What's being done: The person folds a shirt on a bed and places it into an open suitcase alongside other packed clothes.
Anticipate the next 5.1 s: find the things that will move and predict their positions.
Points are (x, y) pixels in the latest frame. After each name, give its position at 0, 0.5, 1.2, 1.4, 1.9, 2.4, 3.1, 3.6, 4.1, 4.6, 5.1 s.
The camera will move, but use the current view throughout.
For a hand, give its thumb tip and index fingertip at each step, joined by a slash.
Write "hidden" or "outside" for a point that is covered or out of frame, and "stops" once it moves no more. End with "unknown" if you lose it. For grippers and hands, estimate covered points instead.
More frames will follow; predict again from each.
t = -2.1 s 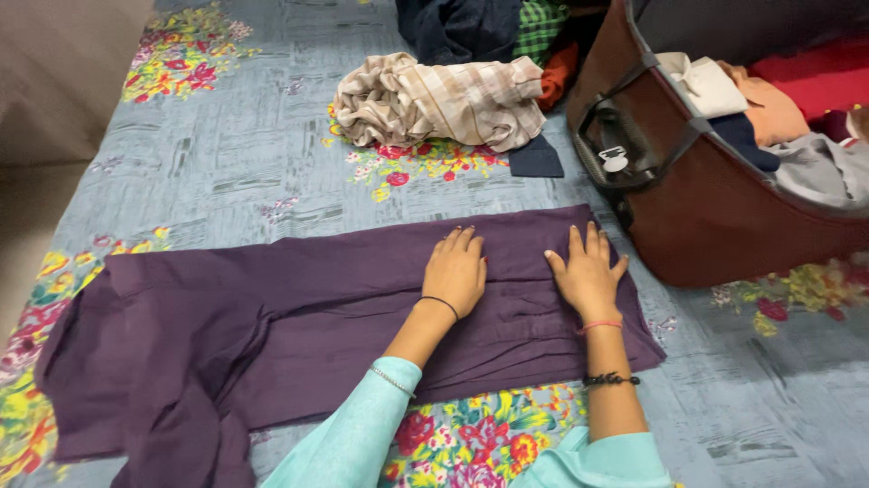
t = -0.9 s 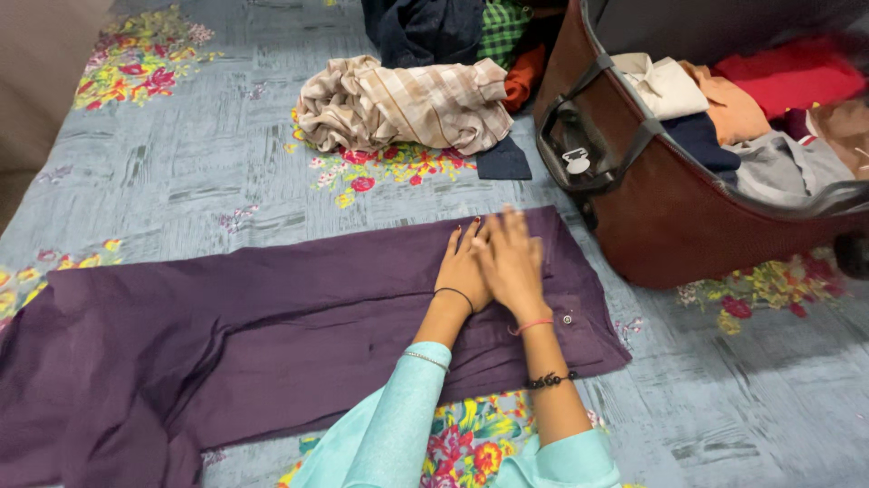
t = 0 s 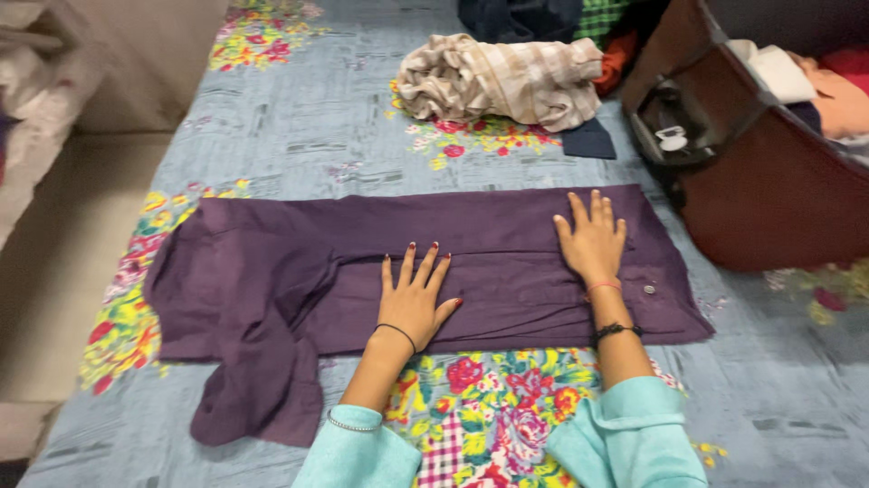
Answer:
left hand: (458, 301)/(445, 257) (438, 307)/(426, 265) (382, 286)/(349, 251) (307, 311)/(261, 267) (229, 363)/(213, 320) (221, 356)/(234, 319) (214, 244)/(234, 237) (257, 208)/(242, 216) (243, 205)/(234, 209) (235, 205)/(227, 206) (233, 209)/(216, 188)
right hand: (558, 220)/(575, 194) (454, 254)/(459, 218) (417, 290)/(415, 255) (416, 291)/(414, 256) (289, 439)/(268, 396) (285, 401)/(283, 362) (359, 261)/(349, 254) (436, 206)/(437, 199) (371, 248)/(365, 221) (344, 295)/(336, 282) (456, 222)/(454, 183)

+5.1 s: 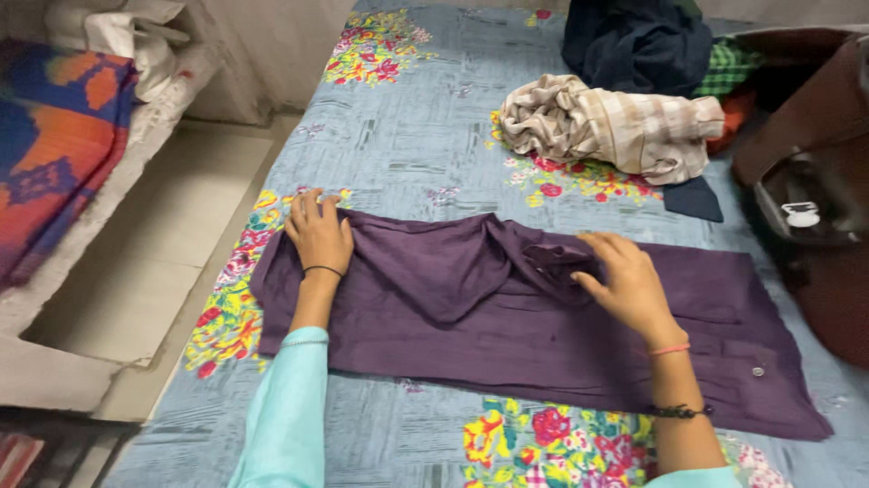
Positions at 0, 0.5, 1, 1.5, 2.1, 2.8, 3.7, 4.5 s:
purple button-up shirt: (523, 314) (516, 315) (507, 312) (506, 318) (493, 315) (487, 316) (515, 321) (513, 319)
left hand: (347, 221)/(337, 200) (528, 283)/(509, 273) (510, 277)/(514, 260) (511, 273)/(519, 269) (541, 280)/(536, 279) (519, 282)/(481, 241) (516, 303)/(481, 246) (467, 332)/(454, 320)
right hand: (572, 273)/(579, 233) (610, 252)/(620, 244) (698, 256)/(713, 245) (746, 271)/(774, 250) (757, 285)/(782, 262) (659, 265)/(685, 247) (514, 292)/(515, 259) (575, 319)/(577, 302)

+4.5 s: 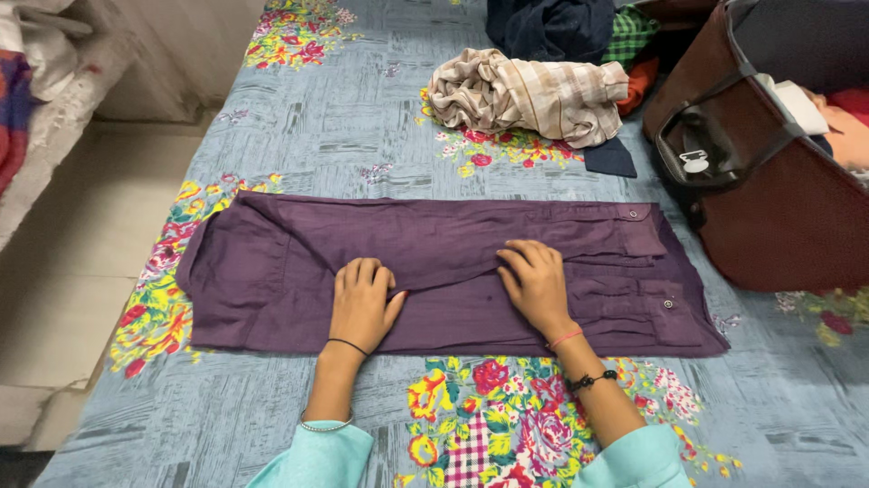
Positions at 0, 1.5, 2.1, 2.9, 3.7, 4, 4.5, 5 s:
purple button-up shirt: (448, 278) (449, 268) (432, 258) (411, 249) (383, 253) (377, 253) (379, 249) (419, 261)
left hand: (404, 295)/(389, 285) (335, 263)/(302, 237) (315, 261)/(285, 234) (226, 253)/(185, 243) (183, 243)/(182, 284) (206, 253)/(192, 294) (205, 263)/(194, 295) (209, 271)/(204, 302)
right hand: (503, 270)/(503, 254) (329, 246)/(308, 222) (291, 240)/(263, 210) (263, 245)/(247, 202) (243, 180)/(234, 172) (235, 183)/(245, 180) (227, 182)/(230, 171) (284, 318)/(253, 288)

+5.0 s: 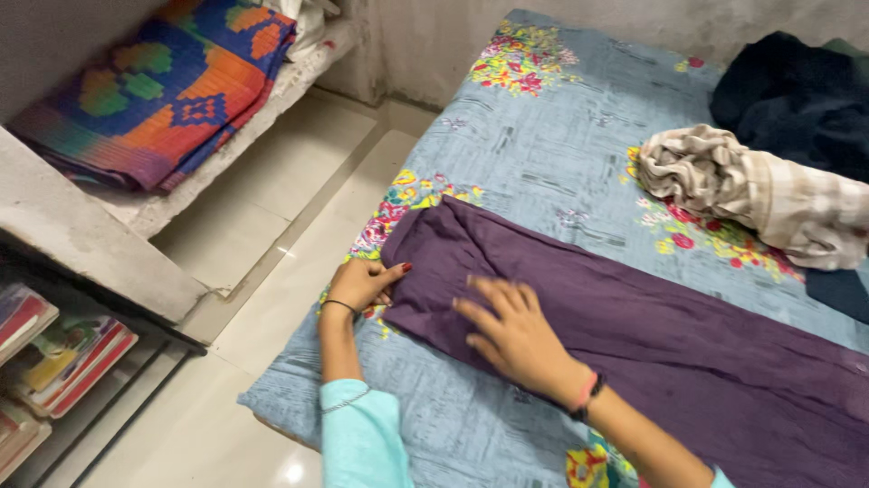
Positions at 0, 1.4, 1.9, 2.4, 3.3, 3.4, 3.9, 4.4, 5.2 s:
purple button-up shirt: (618, 339) (646, 359) (646, 359) (653, 367) (640, 367) (640, 367) (640, 367) (622, 358) (627, 358)
left hand: (406, 267)/(388, 292) (462, 246)/(448, 227) (440, 237)/(435, 215) (532, 348)/(546, 336) (614, 336)/(610, 301) (612, 354)/(609, 307) (613, 361)/(606, 311) (597, 363)/(602, 327) (607, 370)/(606, 327)
right hand: (472, 342)/(460, 306) (642, 394)/(647, 369) (642, 396)/(647, 371) (647, 399)/(651, 373) (658, 382)/(668, 355) (684, 386)/(702, 353) (829, 424)/(853, 398) outside (857, 406)/outside

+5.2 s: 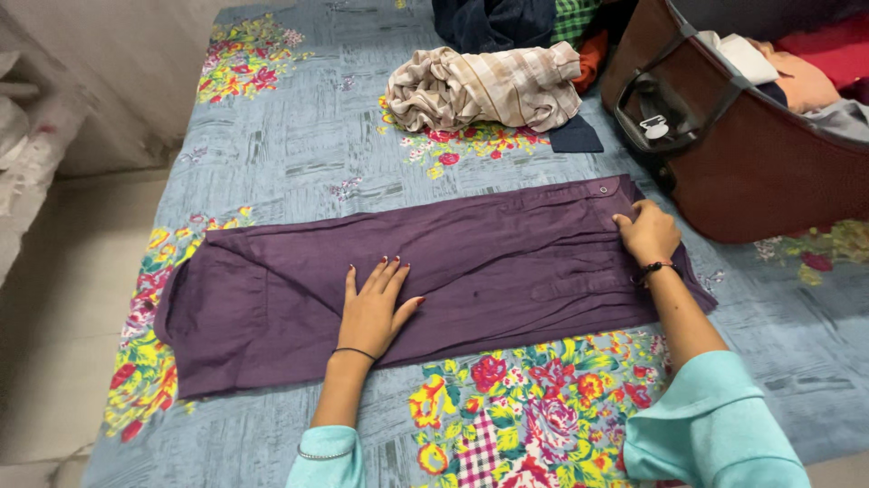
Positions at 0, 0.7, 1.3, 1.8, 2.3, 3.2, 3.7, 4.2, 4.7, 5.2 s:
purple button-up shirt: (428, 282) (421, 281) (421, 281) (421, 281) (432, 283) (436, 277) (438, 278) (438, 276) (430, 278) (392, 290)
left hand: (420, 301)/(404, 266) (468, 245)/(431, 215) (469, 246)/(434, 215) (462, 246)/(429, 217) (547, 244)/(543, 225) (607, 206)/(595, 226) (647, 191)/(597, 216) (641, 235)/(600, 203) (613, 225)/(603, 205) (580, 211)/(564, 188)
right hand: (614, 218)/(637, 209) (548, 227)/(562, 192) (593, 214)/(615, 182) (664, 269)/(688, 227) (664, 266)/(688, 272) (654, 270)/(683, 267) (646, 290)/(642, 276) (640, 297)/(633, 276) (646, 282)/(652, 261) (606, 273)/(614, 252)

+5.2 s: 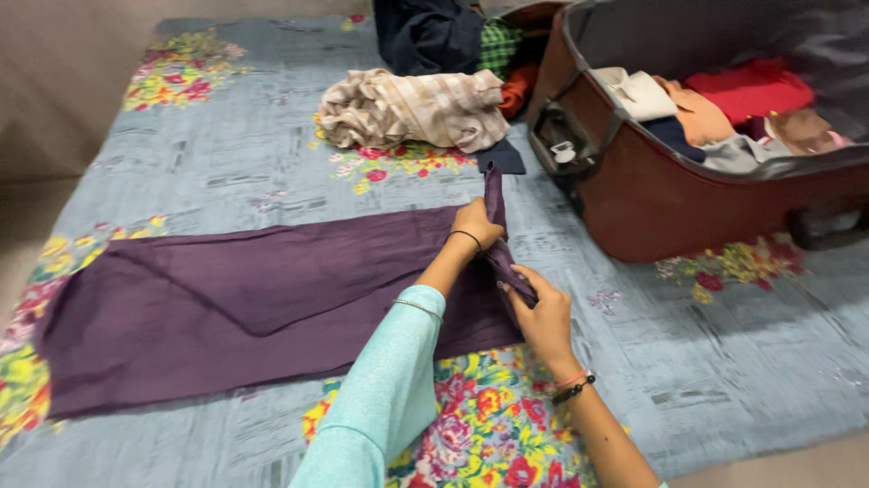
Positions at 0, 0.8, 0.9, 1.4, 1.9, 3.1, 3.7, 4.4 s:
purple button-up shirt: (292, 301) (275, 299) (268, 295) (269, 299) (267, 301) (234, 316) (210, 317) (206, 311)
left hand: (498, 229)/(485, 207) (281, 234)/(285, 224) (255, 235)/(254, 227) (131, 261)/(125, 249) (100, 282)/(94, 263) (140, 260)/(114, 242) (130, 261)/(111, 249) (296, 280)/(294, 277)
right hand: (507, 287)/(515, 266) (275, 329)/(278, 287) (242, 333)/(246, 289) (97, 364)/(109, 317) (47, 387)/(62, 324) (338, 217)/(351, 241) (349, 232)/(361, 247) (325, 265)/(341, 256)

